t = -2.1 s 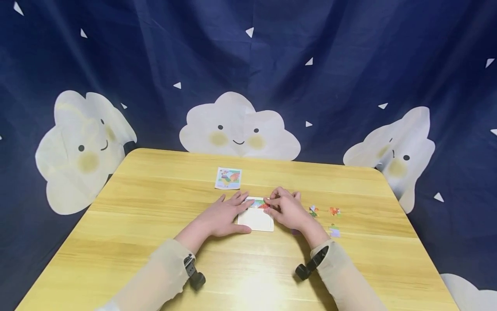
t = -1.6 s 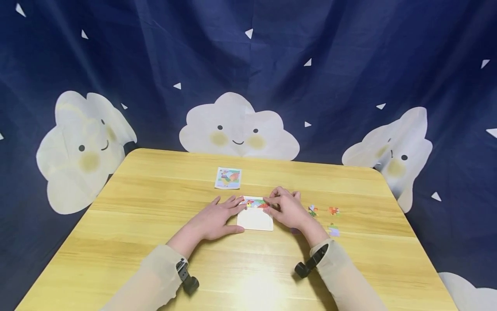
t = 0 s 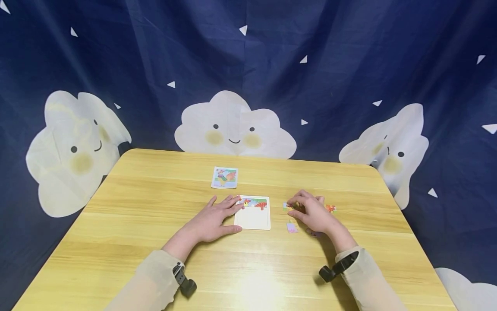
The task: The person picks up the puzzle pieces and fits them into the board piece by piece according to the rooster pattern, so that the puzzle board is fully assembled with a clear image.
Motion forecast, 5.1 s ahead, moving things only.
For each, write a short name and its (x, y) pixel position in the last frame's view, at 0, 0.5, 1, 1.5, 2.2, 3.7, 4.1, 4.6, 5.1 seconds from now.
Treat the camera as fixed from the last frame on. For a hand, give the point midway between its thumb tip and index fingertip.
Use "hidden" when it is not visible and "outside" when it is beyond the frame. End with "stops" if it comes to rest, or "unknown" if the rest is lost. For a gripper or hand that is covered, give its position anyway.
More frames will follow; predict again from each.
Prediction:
light blue and green puzzle piece: (287, 206) (288, 206) (288, 207) (288, 207) (283, 204) (254, 206) (249, 208) (246, 210) (243, 211)
right hand: (286, 210) (287, 208) (286, 210) (286, 211) (281, 206) (254, 209) (249, 209) (245, 211) (240, 213)

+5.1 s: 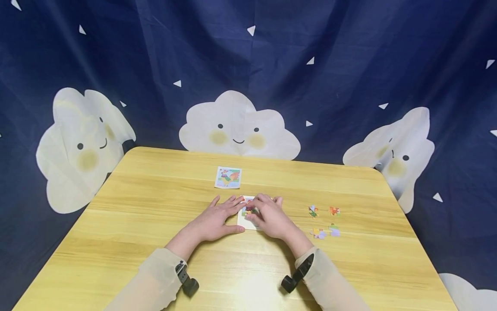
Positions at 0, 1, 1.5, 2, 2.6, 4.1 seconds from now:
right hand: (244, 213) (244, 212) (245, 212) (246, 210) (263, 208) (309, 212)

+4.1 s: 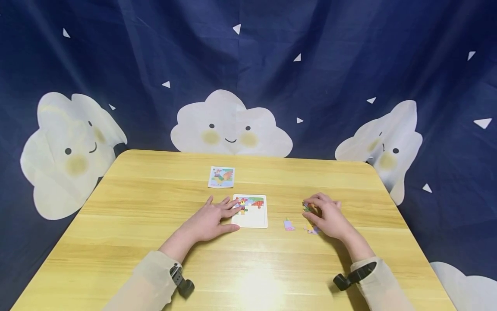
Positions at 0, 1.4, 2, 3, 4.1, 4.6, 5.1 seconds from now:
dark green multicolored puzzle piece: (308, 207) (306, 205) (308, 206) (306, 207) (300, 205) (292, 203) (279, 203)
right hand: (302, 209) (306, 209) (308, 208) (307, 209) (301, 207) (292, 205) (280, 205)

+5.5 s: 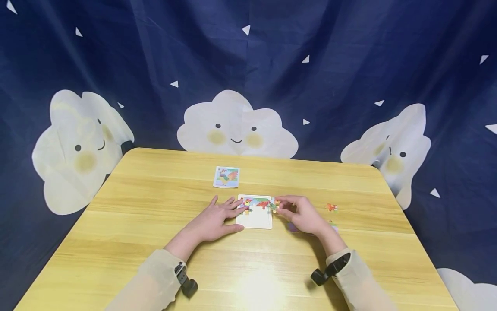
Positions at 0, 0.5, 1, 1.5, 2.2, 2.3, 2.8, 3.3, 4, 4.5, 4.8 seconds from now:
dark green multicolored puzzle piece: (273, 205) (263, 208) (256, 210) stops
right hand: (274, 207) (265, 209) (258, 212) (255, 212) (251, 210) (251, 211) (251, 212) (250, 215) (254, 212) (268, 210) (277, 209)

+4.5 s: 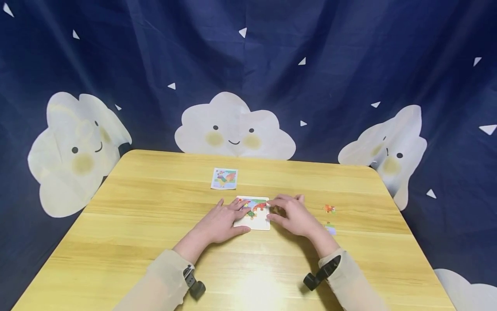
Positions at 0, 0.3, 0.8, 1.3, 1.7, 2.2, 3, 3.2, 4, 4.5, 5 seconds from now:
orange-red puzzle piece: (330, 208) (330, 208) (330, 208) (330, 208) (330, 208) (330, 209) (328, 209) (328, 210) (328, 210) (324, 208) (316, 208)
right hand: (265, 211) (274, 210) (293, 209) (308, 209) (320, 210) (327, 209) (328, 212) (327, 211) (327, 212) (323, 210) (315, 209)

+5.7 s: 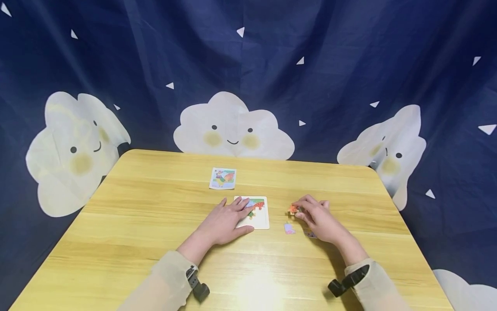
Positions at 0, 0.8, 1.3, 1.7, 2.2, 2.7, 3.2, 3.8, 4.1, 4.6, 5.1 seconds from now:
orange-red puzzle piece: (294, 209) (271, 209) (263, 209) (260, 210) stops
right hand: (292, 212) (269, 212) (263, 213) (258, 212) (257, 212) (256, 212) (258, 211) stops

